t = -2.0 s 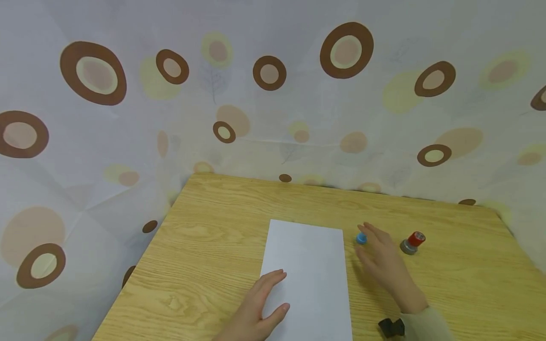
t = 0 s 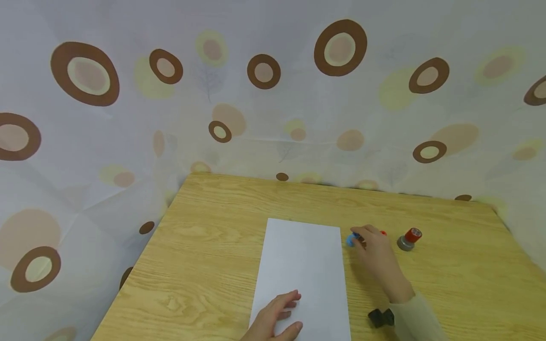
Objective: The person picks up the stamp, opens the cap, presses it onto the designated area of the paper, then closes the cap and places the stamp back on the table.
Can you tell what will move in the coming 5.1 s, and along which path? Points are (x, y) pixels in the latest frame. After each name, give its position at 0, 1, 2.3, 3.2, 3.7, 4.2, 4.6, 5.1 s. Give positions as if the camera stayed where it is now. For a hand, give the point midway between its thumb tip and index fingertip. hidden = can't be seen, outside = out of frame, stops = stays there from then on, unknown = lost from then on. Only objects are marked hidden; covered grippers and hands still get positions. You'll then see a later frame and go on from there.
small blue stamp: (352, 239) (313, 285) (302, 305) (301, 309) (303, 310) (311, 293) (311, 262) (297, 236)
blue stamp cap: (349, 243) (310, 291) (293, 306) (292, 311) (294, 313) (292, 311) (294, 312) (296, 314)
left hand: (306, 302) (300, 289) (304, 301) (303, 305) (302, 308) (302, 302) stops
right hand: (354, 233) (316, 279) (302, 301) (301, 307) (304, 308) (309, 290) (313, 261) (300, 235)

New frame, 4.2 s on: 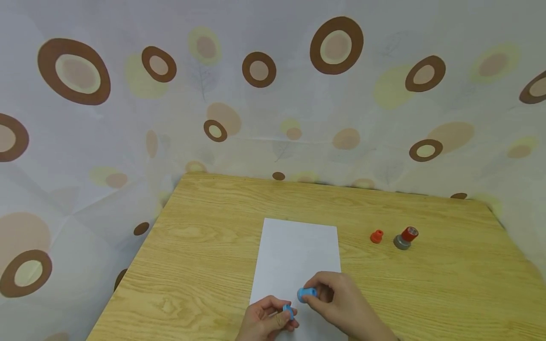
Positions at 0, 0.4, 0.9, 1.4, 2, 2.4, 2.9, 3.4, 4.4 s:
small blue stamp: (307, 294) (308, 263) (294, 236) (279, 229) (277, 231) stops
right hand: (306, 290) (310, 261) (296, 235) (284, 223) (280, 229) stops

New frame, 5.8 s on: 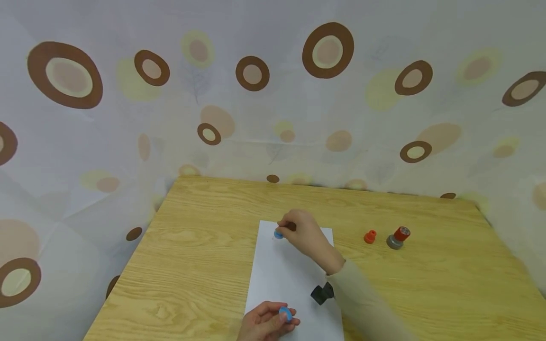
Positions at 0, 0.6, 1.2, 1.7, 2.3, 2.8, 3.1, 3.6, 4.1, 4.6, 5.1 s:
small blue stamp: (279, 233) (280, 280) (279, 296) (277, 299) (280, 303) (281, 306) (280, 305) (280, 305) (282, 295) stops
blue stamp cap: (286, 314) (275, 299) (276, 302) (274, 303) (277, 308) (278, 310) (278, 310) (277, 310) (279, 302) (285, 307) (282, 306)
left hand: (294, 301) (282, 290) (282, 292) (280, 293) (284, 298) (286, 299) (286, 300) (285, 300) (285, 295) stops
right hand: (283, 228) (287, 272) (286, 287) (285, 292) (287, 295) (289, 299) (288, 300) (287, 296) (285, 289) stops

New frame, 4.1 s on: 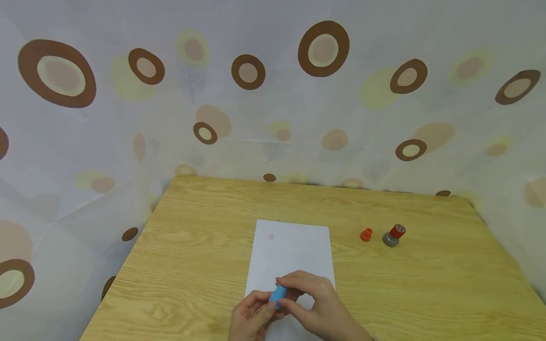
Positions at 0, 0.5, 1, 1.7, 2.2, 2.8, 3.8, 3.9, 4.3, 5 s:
small blue stamp: (279, 294) (281, 297) (280, 298) (265, 291) (231, 259) (207, 229) (194, 227) stops
blue stamp cap: (276, 301) (282, 306) (279, 306) (267, 298) (233, 263) (209, 232) (200, 231) stops
left hand: (282, 294) (286, 298) (285, 294) (276, 287) (245, 256) (221, 227) (207, 222) (207, 222) (206, 220) (220, 237)
right hand: (282, 288) (281, 290) (280, 290) (275, 293) (280, 313) (284, 319) (285, 321) (285, 321) (284, 320) (320, 265)

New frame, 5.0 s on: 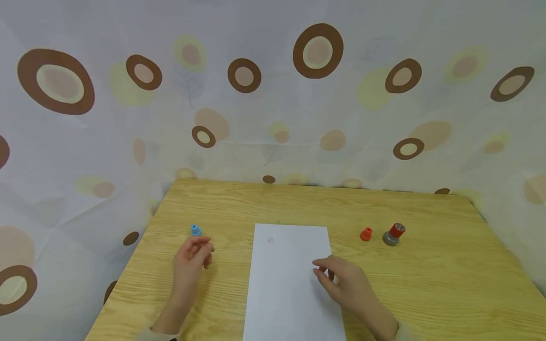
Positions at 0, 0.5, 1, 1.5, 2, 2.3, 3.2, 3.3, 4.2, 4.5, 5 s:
small red stamp: (366, 234) (366, 234) (366, 234) (364, 234) (363, 233) (358, 234) (316, 269) (308, 275) (285, 300) (287, 302) (288, 305)
red stamp cap: (364, 238) hidden hidden hidden (361, 236) (355, 237) (312, 272) (305, 278) (278, 301) (279, 303) (279, 308)
left hand: (220, 240) (267, 294) (285, 305) (287, 303) (289, 304) (288, 304) (288, 301) (288, 297) (288, 295) (287, 296) (288, 299)
right hand: (319, 265) (355, 223) (365, 225) (365, 227) (365, 226) (359, 228) (318, 262) (310, 269) (285, 294) (286, 296) (285, 301)

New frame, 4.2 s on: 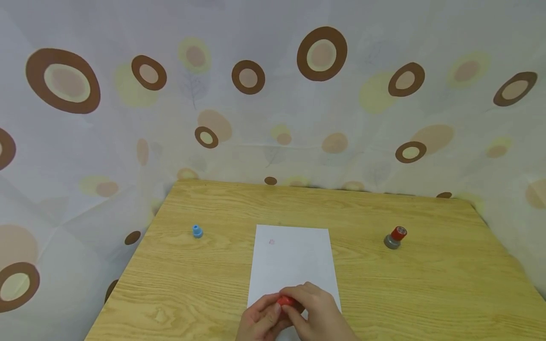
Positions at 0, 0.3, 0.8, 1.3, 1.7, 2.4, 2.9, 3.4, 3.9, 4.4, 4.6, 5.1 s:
small red stamp: (287, 301) (288, 303) (289, 306) (289, 306) (290, 305) (293, 307) (295, 311) (293, 308) (293, 316) (293, 308) (293, 309) (297, 304)
red stamp cap: (280, 302) (281, 304) (281, 309) (282, 310) (282, 307) (283, 309) (286, 313) (284, 310) (286, 318) (283, 310) (282, 310) (281, 314)
left hand: (289, 296) (289, 297) (289, 301) (292, 300) (292, 300) (294, 301) (295, 304) (295, 303) (295, 308) (297, 304) (297, 306) (294, 309)
right hand: (286, 296) (287, 298) (286, 302) (288, 303) (289, 303) (292, 304) (294, 308) (294, 307) (294, 312) (293, 307) (293, 307) (300, 300)

